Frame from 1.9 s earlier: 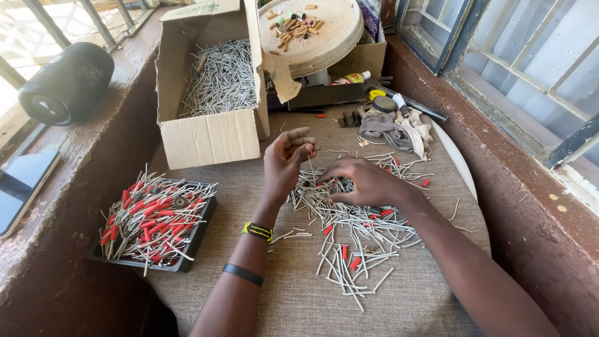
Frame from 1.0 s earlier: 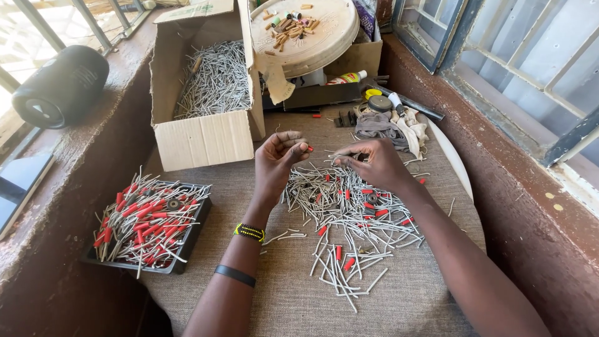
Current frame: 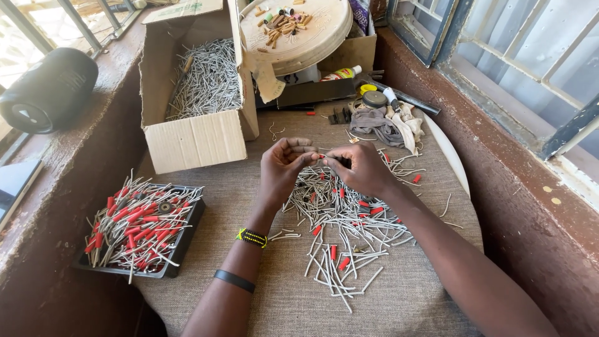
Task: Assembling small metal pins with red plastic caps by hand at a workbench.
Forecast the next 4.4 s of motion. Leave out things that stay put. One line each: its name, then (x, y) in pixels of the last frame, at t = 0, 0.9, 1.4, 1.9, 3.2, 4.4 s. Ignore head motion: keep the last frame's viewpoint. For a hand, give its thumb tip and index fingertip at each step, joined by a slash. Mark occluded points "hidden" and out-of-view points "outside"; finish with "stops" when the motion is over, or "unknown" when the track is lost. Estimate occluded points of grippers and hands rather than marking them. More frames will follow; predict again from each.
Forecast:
red plastic cap: (315, 155) (307, 146) (313, 148) (315, 148) (300, 145) (315, 144)
small bunch of gray metal pins: (324, 155) (319, 146) (324, 147) (322, 147) (307, 144) (324, 142)
left hand: (315, 155)/(308, 142) (303, 145)/(296, 139) (309, 146)/(303, 138) (310, 144)/(304, 138) (301, 143)/(291, 133) (312, 146)/(301, 135)
right hand: (326, 160)/(329, 173) (327, 150)/(324, 146) (331, 149)/(342, 146) (327, 147)/(323, 141) (330, 153)/(327, 152) (334, 140)/(335, 135)

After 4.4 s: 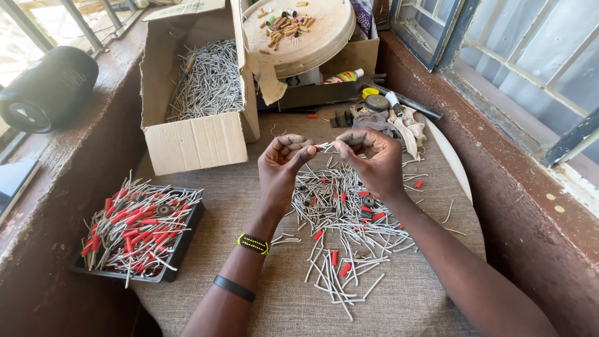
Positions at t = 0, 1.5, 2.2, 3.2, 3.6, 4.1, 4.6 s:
left hand: (313, 150)/(302, 138) (315, 148)/(306, 138) (326, 156)/(314, 142) (318, 153)/(310, 146) (318, 152)/(310, 145) stops
right hand: (335, 144)/(337, 140) (332, 149)/(331, 147) (337, 154)/(336, 152) (340, 147)/(339, 140) (337, 150)/(336, 145) (334, 146)/(337, 144) (329, 154)/(327, 142)

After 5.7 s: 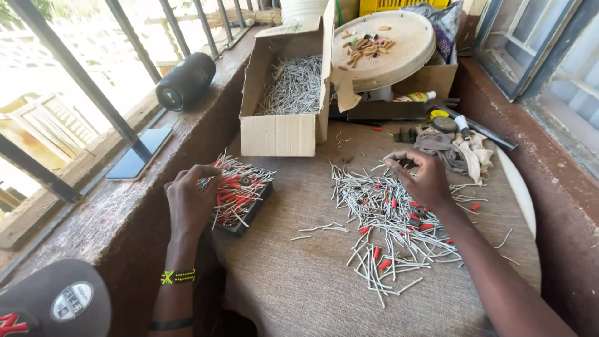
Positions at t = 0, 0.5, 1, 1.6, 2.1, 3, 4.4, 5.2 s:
left hand: (221, 177)/(217, 173) (362, 189)/(372, 188) (362, 186)/(370, 180) (372, 173)/(367, 156) (376, 169)/(373, 154) (367, 162)/(359, 144) (371, 167)/(364, 151) (371, 168)/(364, 151)
right hand: (389, 163)/(388, 161) (410, 157)/(406, 148) (393, 170)/(391, 160) (388, 167)/(389, 158) (382, 170)/(384, 161) (386, 185)/(389, 186) (380, 210)/(380, 200) (393, 167)/(389, 162)

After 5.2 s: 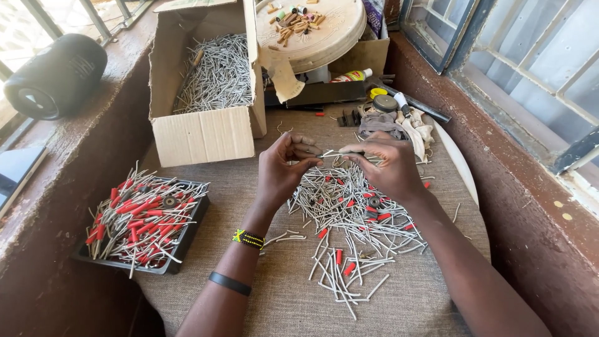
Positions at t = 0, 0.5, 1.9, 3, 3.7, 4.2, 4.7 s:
dark cap with metal pins: (323, 155) (327, 158) (320, 147) (328, 152) (332, 156) (316, 142) (313, 138)
left hand: (324, 162)/(313, 144) (325, 164)/(315, 148) (317, 150)/(310, 139) (326, 157)/(315, 148) (331, 159)/(323, 151) (313, 146)/(305, 138) (308, 142)/(305, 135)
right hand: (347, 157)/(343, 153) (350, 156)/(344, 154) (339, 159)/(337, 155) (348, 146)/(345, 143) (340, 149)/(339, 147) (339, 159)/(341, 160) (326, 190)/(325, 182)

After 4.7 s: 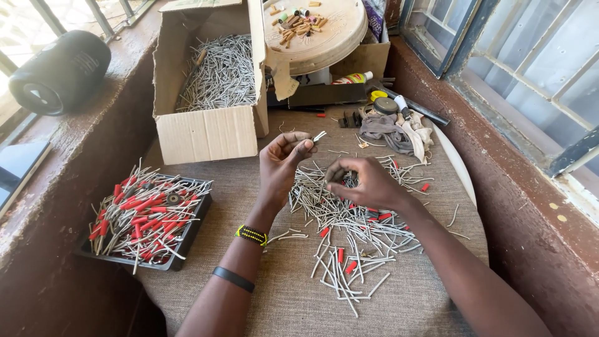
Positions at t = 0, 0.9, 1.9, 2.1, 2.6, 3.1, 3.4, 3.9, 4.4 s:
dark cap with metal pins: (316, 139) (318, 141) (335, 152) (337, 157) (339, 154) (320, 145) (317, 144) (321, 146) (322, 148)
left hand: (312, 142)/(309, 136) (313, 142)/(315, 137) (332, 156)/(328, 149) (337, 161)/(332, 156) (336, 162)/(332, 158) (319, 148)/(316, 141) stops
right hand: (328, 190)/(327, 183) (325, 218)/(326, 212) (354, 153)/(345, 154) (350, 157)/(348, 160) (349, 156)/(362, 144) (333, 187)/(333, 189) (332, 214)/(336, 213) (336, 213)/(337, 206) (312, 217)/(311, 208)

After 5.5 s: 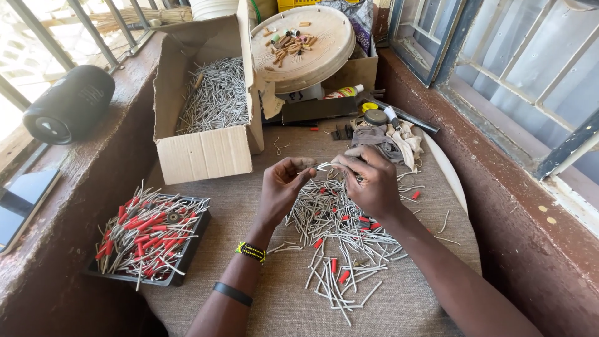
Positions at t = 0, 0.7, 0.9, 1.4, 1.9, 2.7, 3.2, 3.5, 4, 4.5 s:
dark cap with metal pins: (322, 167) (322, 166) (321, 166) (324, 168) (256, 173) (158, 215) hidden hidden hidden hidden
left hand: (318, 171)/(314, 162) (319, 167)/(316, 163) (316, 170)/(313, 162) (321, 175)/(316, 164) (254, 179)/(252, 170) (180, 190)/(185, 200) (332, 201)/(335, 185) (324, 196)/(327, 190) (345, 223)/(350, 213) (343, 232)/(348, 218)
right hand: (337, 162)/(337, 160) (333, 168)/(333, 160) (340, 164)/(335, 163) (335, 170)/(332, 164) (337, 167)/(337, 163) (331, 177)/(331, 169) (386, 288)/(421, 222) (347, 249)/(366, 201) (370, 226)/(365, 206) (364, 239)/(361, 228)

